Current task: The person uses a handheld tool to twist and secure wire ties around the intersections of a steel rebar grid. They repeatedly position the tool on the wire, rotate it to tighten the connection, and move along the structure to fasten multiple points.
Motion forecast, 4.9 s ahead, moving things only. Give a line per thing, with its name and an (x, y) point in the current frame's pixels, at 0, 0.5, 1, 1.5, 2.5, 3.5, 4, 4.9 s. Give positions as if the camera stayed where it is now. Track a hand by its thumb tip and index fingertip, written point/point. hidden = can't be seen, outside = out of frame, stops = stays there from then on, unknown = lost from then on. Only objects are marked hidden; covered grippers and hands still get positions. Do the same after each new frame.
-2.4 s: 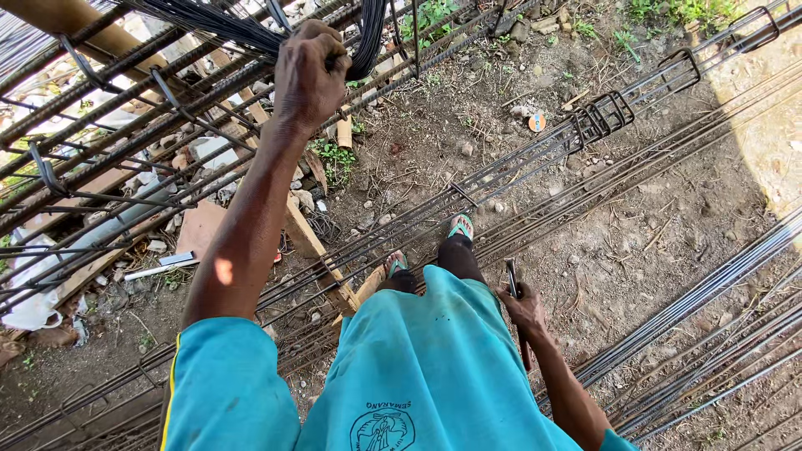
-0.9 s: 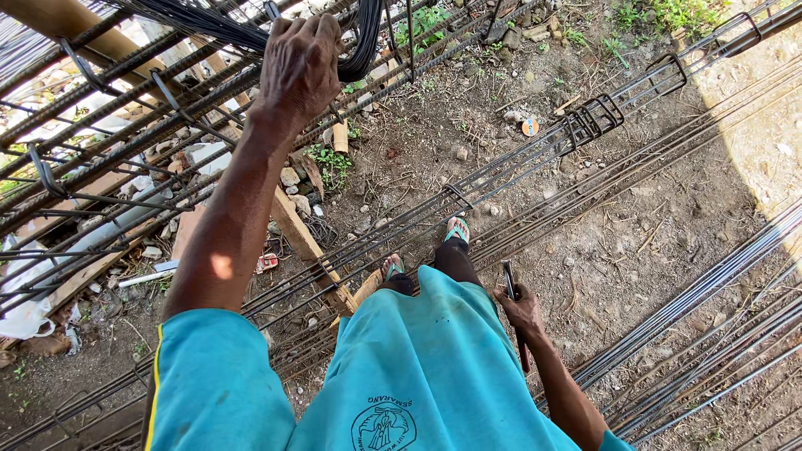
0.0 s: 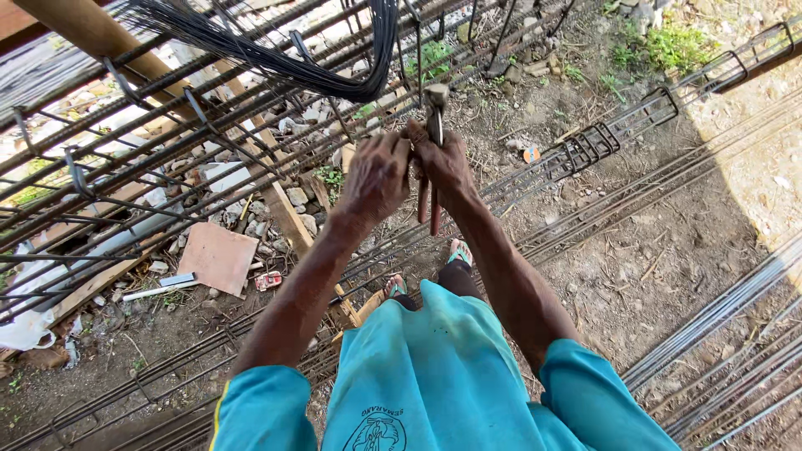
steel pincers with red handles: (434, 150) (457, 226) outside (565, 396) (379, 248) (343, 254) (383, 273) (504, 310)
thin piece of tie wire: hidden hidden (607, 343) (518, 352) (367, 274) (346, 273) (355, 282) (474, 291)
left hand: (407, 165)/(407, 154) (383, 107)/(369, 64) (520, 304)/(525, 313) (476, 258)/(503, 287) (387, 291)/(401, 283) (366, 280)/(379, 275) (350, 273)/(363, 265) (380, 291)/(376, 272)
right hand: (412, 124)/(406, 143) (431, 205)/(434, 213) (598, 426)/(591, 438) (539, 373)/(538, 376) (357, 261)/(351, 256) (336, 263)/(344, 273) (372, 281)/(386, 289) (483, 307)/(484, 305)

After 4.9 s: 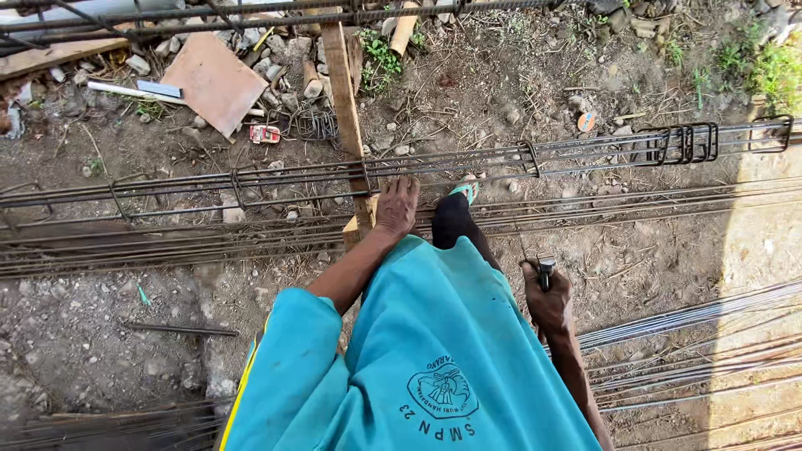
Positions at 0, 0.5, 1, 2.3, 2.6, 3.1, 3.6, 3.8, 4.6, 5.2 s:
steel pincers with red handles: (545, 276) (544, 266) (538, 269) (605, 250) (572, 232) (558, 223) (582, 209) (579, 209) (548, 224) (504, 224)
thin piece of tie wire: (521, 244) (517, 230) (520, 243) (587, 214) (552, 201) (532, 193) (556, 186) (555, 188) (513, 195) (481, 200)
square steel stirrup: (531, 160) (531, 160) (531, 160) (498, 159) (471, 160) (467, 159) (467, 159) (467, 159) (481, 162) (486, 156)
left hand: (412, 202)/(416, 181) (423, 195)/(413, 189) (418, 170)/(411, 175) (494, 179)/(502, 130) (471, 183)/(477, 128) (456, 177)/(418, 138) (466, 168)/(417, 137) (476, 168)/(438, 133) (486, 183)/(482, 140) (477, 176)/(480, 172)
right hand: (526, 265)/(524, 262) (526, 255)/(525, 250) (521, 253)/(517, 254) (589, 232)/(580, 236) (554, 216)/(549, 220) (538, 212)/(535, 219) (561, 199)/(563, 212) (558, 200)/(561, 213) (541, 222)/(538, 221) (495, 226)/(493, 221)

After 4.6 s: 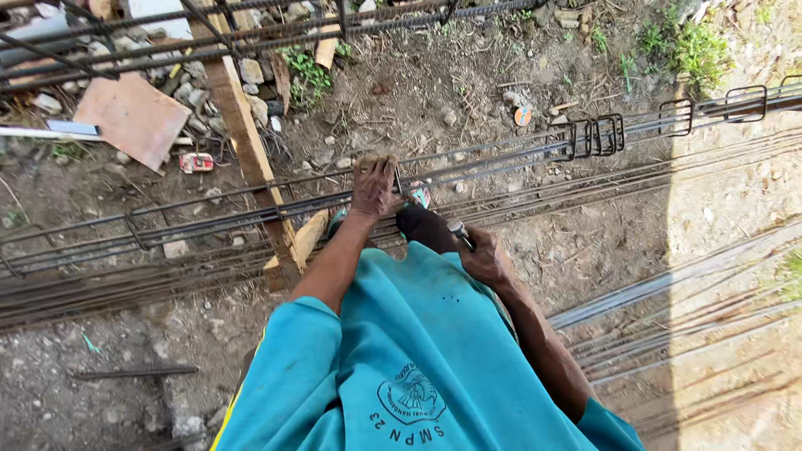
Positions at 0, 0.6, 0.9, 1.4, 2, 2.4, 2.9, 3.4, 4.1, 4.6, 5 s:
steel pincers with red handles: (464, 237) (413, 245) (430, 226) (460, 209) (459, 216) (437, 186) (426, 185) (420, 178) (421, 170) (408, 167) (416, 164)
thin piece of tie wire: (424, 213) (392, 222) (408, 207) (433, 186) (433, 187) (416, 177) (396, 165) (396, 167) (398, 158) (390, 156) (394, 161)
square steel stirrup: (396, 178) (391, 177) (391, 177) (415, 163) (414, 159) (399, 176) stops
left hand: (406, 197)/(394, 155) (386, 196)/(391, 191) (402, 188)/(403, 188) (419, 168)/(419, 161) (424, 165)/(426, 167) (382, 153)/(384, 157) (395, 149)/(388, 158) (395, 143)/(385, 158) (388, 136)/(389, 145) (389, 140)/(388, 143) (392, 148)/(393, 145)
right hand: (456, 236)/(454, 234) (404, 249)/(404, 243) (421, 226)/(422, 225) (443, 196)/(444, 206) (444, 204)/(440, 196) (433, 195)/(433, 194) (409, 168)/(409, 167) (406, 173)/(403, 179) (405, 168)/(407, 175) (391, 158)/(402, 165) (392, 159)/(413, 163)

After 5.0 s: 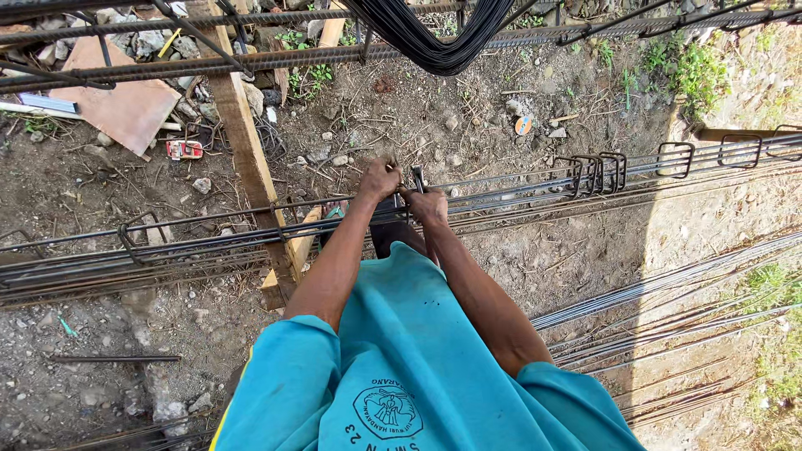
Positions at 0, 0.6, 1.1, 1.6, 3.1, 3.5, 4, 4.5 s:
left hand: (398, 173)/(399, 169) (407, 173)/(404, 177) (404, 189)/(402, 191) (402, 185)/(393, 177) (397, 194)/(396, 193) stops

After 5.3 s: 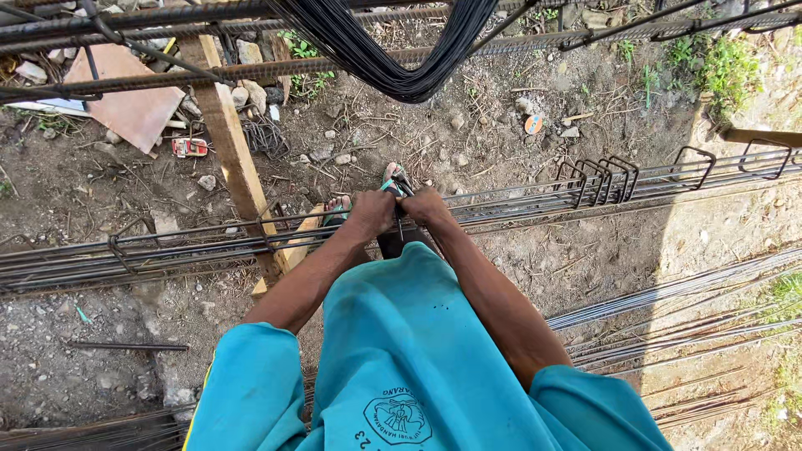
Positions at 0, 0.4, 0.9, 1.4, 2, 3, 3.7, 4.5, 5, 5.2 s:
steel pincers with red handles: (414, 204) (412, 201) (435, 220) (438, 194) (431, 190) (410, 194) (444, 172) (457, 184) (458, 170) (450, 173)
thin piece of tie wire: (397, 204) (396, 204) (402, 206) (403, 194) (401, 193) (386, 185) (400, 198) hidden hidden hidden
left hand: (389, 215)/(383, 209) (390, 208)/(387, 183) (394, 209)/(392, 187) (404, 201)/(396, 194) (399, 195)/(396, 196) (398, 180)/(396, 177) (399, 174)/(399, 177) (424, 211)/(431, 174) (439, 193)/(437, 168) (437, 190)/(436, 167)
right hand: (418, 205)/(417, 211) (401, 206)/(405, 209) (404, 204)/(411, 205) (407, 190)/(417, 190) (423, 202)/(429, 198) (443, 208)/(416, 188) (462, 178)/(448, 178) (442, 198)/(462, 199) (456, 207)/(436, 165) (465, 175)/(465, 158)

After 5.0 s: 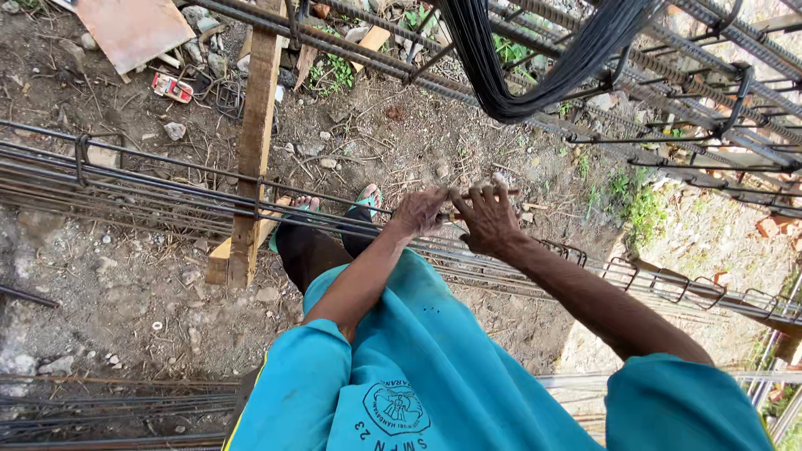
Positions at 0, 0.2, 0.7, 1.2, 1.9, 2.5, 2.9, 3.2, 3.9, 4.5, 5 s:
steel pincers with red handles: (466, 205) (456, 206) (458, 196) (460, 197) (421, 329) (362, 373) (371, 395) (393, 413) (395, 392) (403, 369) (402, 355)
left hand: (436, 221)/(442, 199) (436, 218)/(443, 197) (446, 214)/(448, 188) (450, 197)/(451, 197) (403, 308)/(400, 305) (362, 366)/(361, 365) (361, 396)/(367, 382) (400, 391)/(399, 388) (405, 356)/(404, 364) (411, 338)/(416, 337) (410, 339)/(412, 335)
right hand: (459, 236)/(454, 194) (472, 212)/(476, 197) (480, 213)/(472, 181) (486, 206)/(478, 190) (436, 354)/(447, 346) (359, 384)/(363, 364) (365, 409)/(361, 417) (392, 398)/(373, 407) (372, 398)/(377, 373) (390, 366)/(393, 337) (389, 359)/(395, 327)

